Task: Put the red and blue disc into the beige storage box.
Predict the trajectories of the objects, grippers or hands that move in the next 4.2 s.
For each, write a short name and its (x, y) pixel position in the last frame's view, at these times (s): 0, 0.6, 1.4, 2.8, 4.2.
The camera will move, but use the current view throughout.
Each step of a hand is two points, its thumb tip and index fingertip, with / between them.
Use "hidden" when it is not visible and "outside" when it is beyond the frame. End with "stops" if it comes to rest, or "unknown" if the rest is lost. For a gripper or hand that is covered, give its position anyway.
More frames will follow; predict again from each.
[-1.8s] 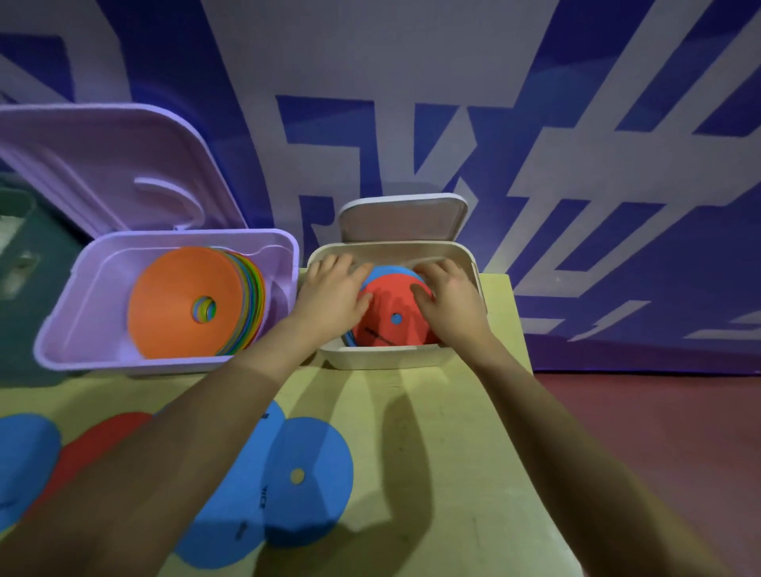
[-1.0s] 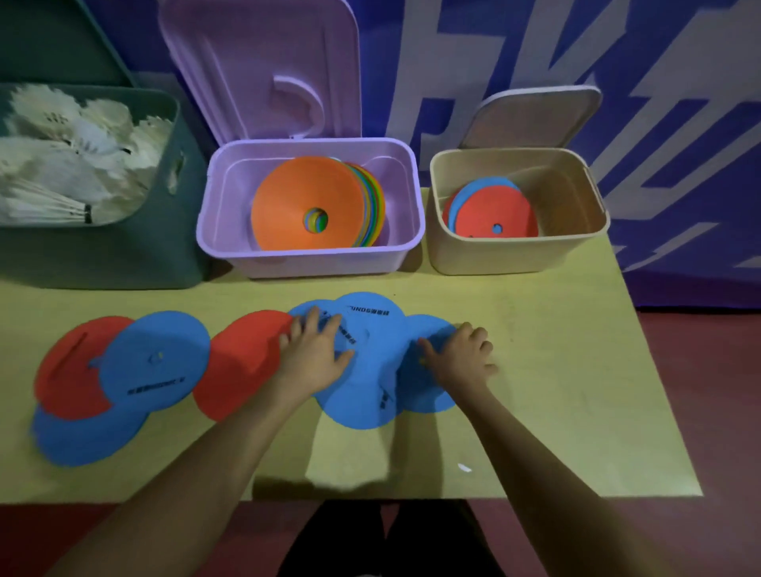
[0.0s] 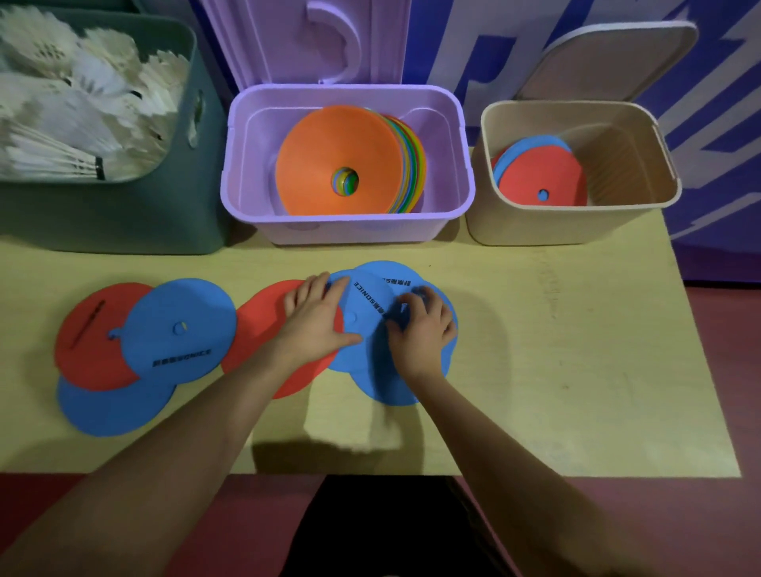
stack of blue discs: (380, 327) (402, 334) (399, 362) (625, 153) (538, 174)
stack of red discs: (268, 331) (292, 334) (297, 365) stops
left hand: (361, 332)/(345, 271) (386, 321)/(371, 264) (389, 350)/(371, 296) (579, 115)/(580, 53) (550, 152)/(524, 129)
right hand: (391, 321)/(399, 305) (435, 335)/(461, 318) (411, 366)/(448, 331) (655, 125)/(669, 95) (585, 136)/(570, 121)

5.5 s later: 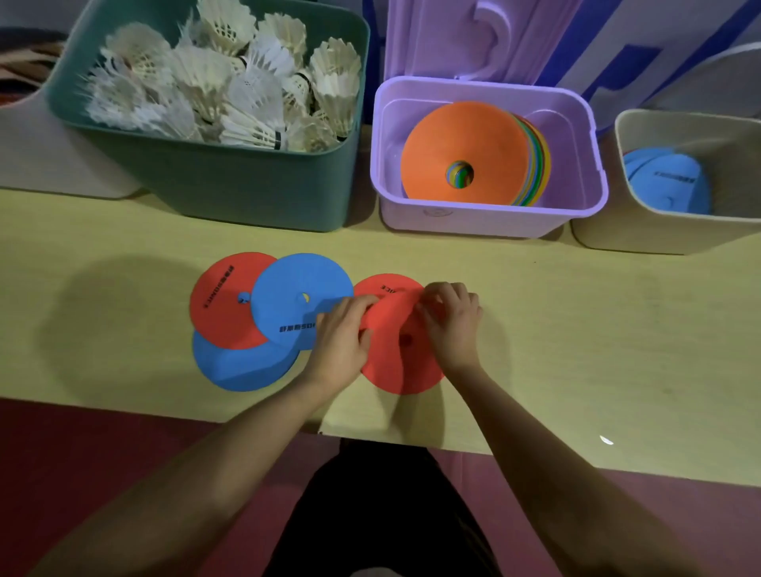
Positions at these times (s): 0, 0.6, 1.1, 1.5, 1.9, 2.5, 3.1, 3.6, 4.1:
stack of red discs: (400, 335) (386, 325) (426, 318) (412, 303) (311, 307) (295, 309) (246, 335) (255, 361) (249, 362)
pile of red and blue discs: (264, 318) (264, 318) (264, 318) (264, 318) (264, 318) (259, 322) (272, 338) (278, 342) (271, 344)
left hand: (365, 329)/(375, 297) (364, 316)/(369, 269) (394, 299)/(400, 252) (383, 283)/(388, 239) (290, 282)/(290, 245) (236, 289)/(209, 261) (235, 345)/(215, 288) (256, 370)/(221, 307) (254, 356)/(225, 282)
right hand: (421, 306)/(423, 295) (416, 322)/(423, 297) (464, 308)/(462, 280) (449, 290)/(442, 261) (354, 292)/(361, 274) (311, 293)/(354, 278) (275, 315)/(299, 289) (289, 352)/(316, 325) (281, 351)/(292, 317)

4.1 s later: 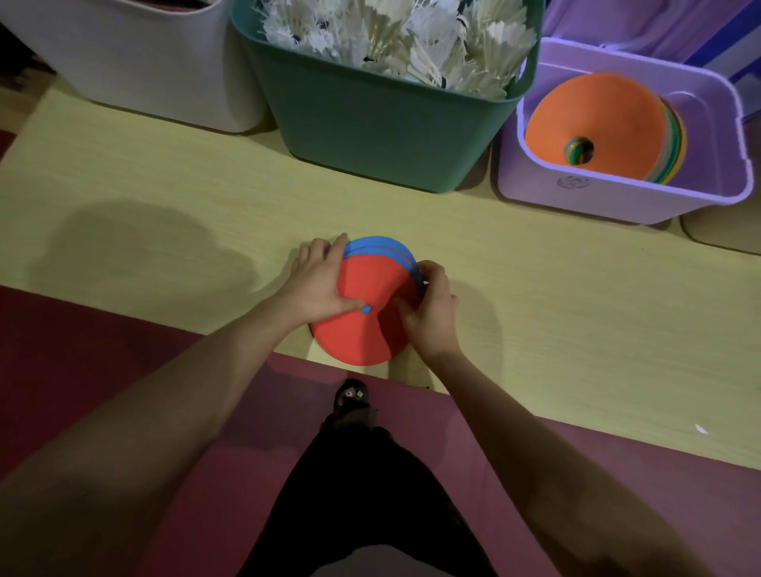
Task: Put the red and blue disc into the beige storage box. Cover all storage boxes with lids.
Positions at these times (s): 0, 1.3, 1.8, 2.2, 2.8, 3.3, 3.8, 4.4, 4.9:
stack of red discs: (366, 309) outside outside outside outside stops
pile of red and blue discs: (371, 297) outside outside outside outside stops
left hand: (370, 305)/(345, 229) outside outside outside outside outside outside outside outside
right hand: (397, 303)/(411, 272) outside outside outside outside outside outside outside outside

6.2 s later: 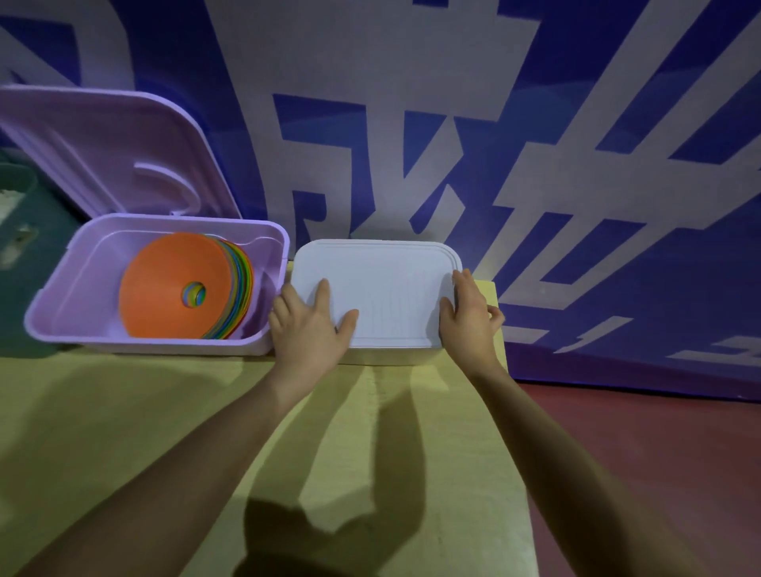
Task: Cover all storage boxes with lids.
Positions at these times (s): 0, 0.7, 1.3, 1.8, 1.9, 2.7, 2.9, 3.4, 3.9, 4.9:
purple lid with handle: (119, 155) (119, 155) (119, 155) (119, 155) (119, 155) (119, 155) (119, 155) (119, 155) (94, 145) (120, 245)
left hand: (349, 311)/(318, 280) (339, 309)/(309, 282) (345, 297)/(316, 263) (368, 288)/(347, 248) (370, 286)/(350, 240) (330, 248)/(321, 216) (261, 223)/(256, 199) (52, 156)/(48, 107) outside (52, 277)/(76, 233)
right hand: (446, 297)/(447, 276) (444, 294)/(449, 273) (447, 298)/(454, 278) (412, 285)/(437, 251) (413, 283)/(437, 250) (381, 249)/(391, 224) (307, 222)/(314, 200) (117, 147)/(146, 96) (123, 125)/(148, 81) (231, 241)/(255, 199)

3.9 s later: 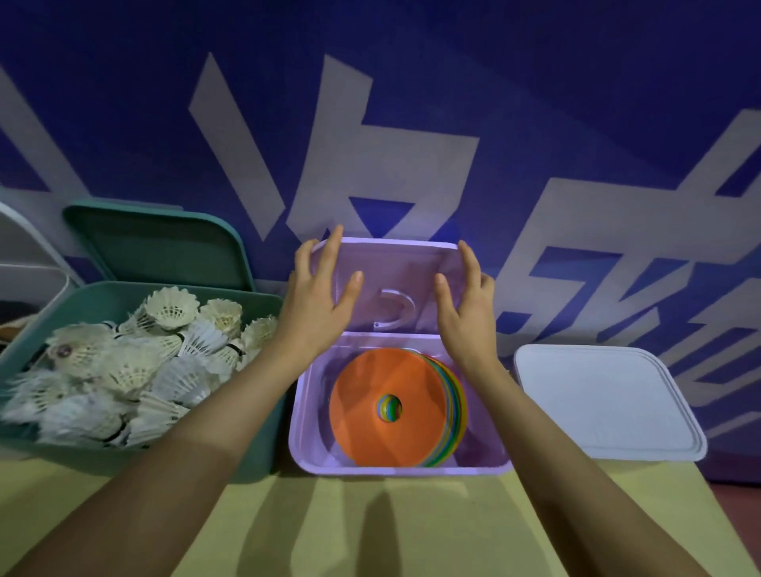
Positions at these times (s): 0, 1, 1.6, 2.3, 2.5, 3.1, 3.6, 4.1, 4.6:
purple lid with handle: (389, 285) (474, 386) (453, 420) (439, 403) (418, 384) (400, 392) (412, 395) (414, 395) (398, 390)
left hand: (361, 272)/(339, 225) (544, 443)/(502, 390) (519, 499)/(487, 431) (405, 400)/(380, 355) (387, 391)/(359, 349) (373, 411)/(351, 376) (389, 417)/(366, 375) (409, 466)/(389, 439) (379, 463)/(368, 435)
right hand: (441, 275)/(462, 240) (611, 388)/(596, 344) (543, 477)/(555, 440) (508, 439)/(517, 409) (487, 410)/(492, 384) (446, 409)/(458, 373) (459, 410)/(470, 376) (456, 478)/(452, 436) (438, 465)/(436, 436)

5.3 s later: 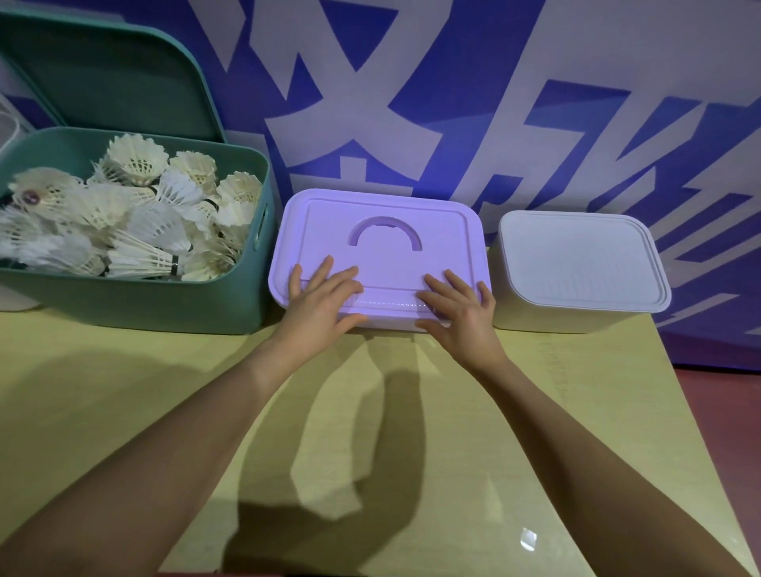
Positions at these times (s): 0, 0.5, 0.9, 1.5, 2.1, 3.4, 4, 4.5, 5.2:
green lid: (113, 77) (113, 77) (113, 77) (114, 78) outside (181, 213) (225, 226) (139, 197) (146, 205)
left hand: (367, 315)/(355, 295) (319, 232)/(315, 206) (104, 106)/(120, 86) (39, 53)/(14, 1) outside (202, 338)/(231, 299) (137, 200)/(124, 155) (39, 192)/(11, 146) (43, 205)/(29, 162)
right hand: (419, 323)/(418, 297) (366, 236)/(363, 220) (175, 118)/(184, 99) (119, 65)/(143, 11) outside (274, 264)/(292, 241) (276, 267)/(315, 248) (197, 214)/(229, 191) (185, 211)/(219, 182)

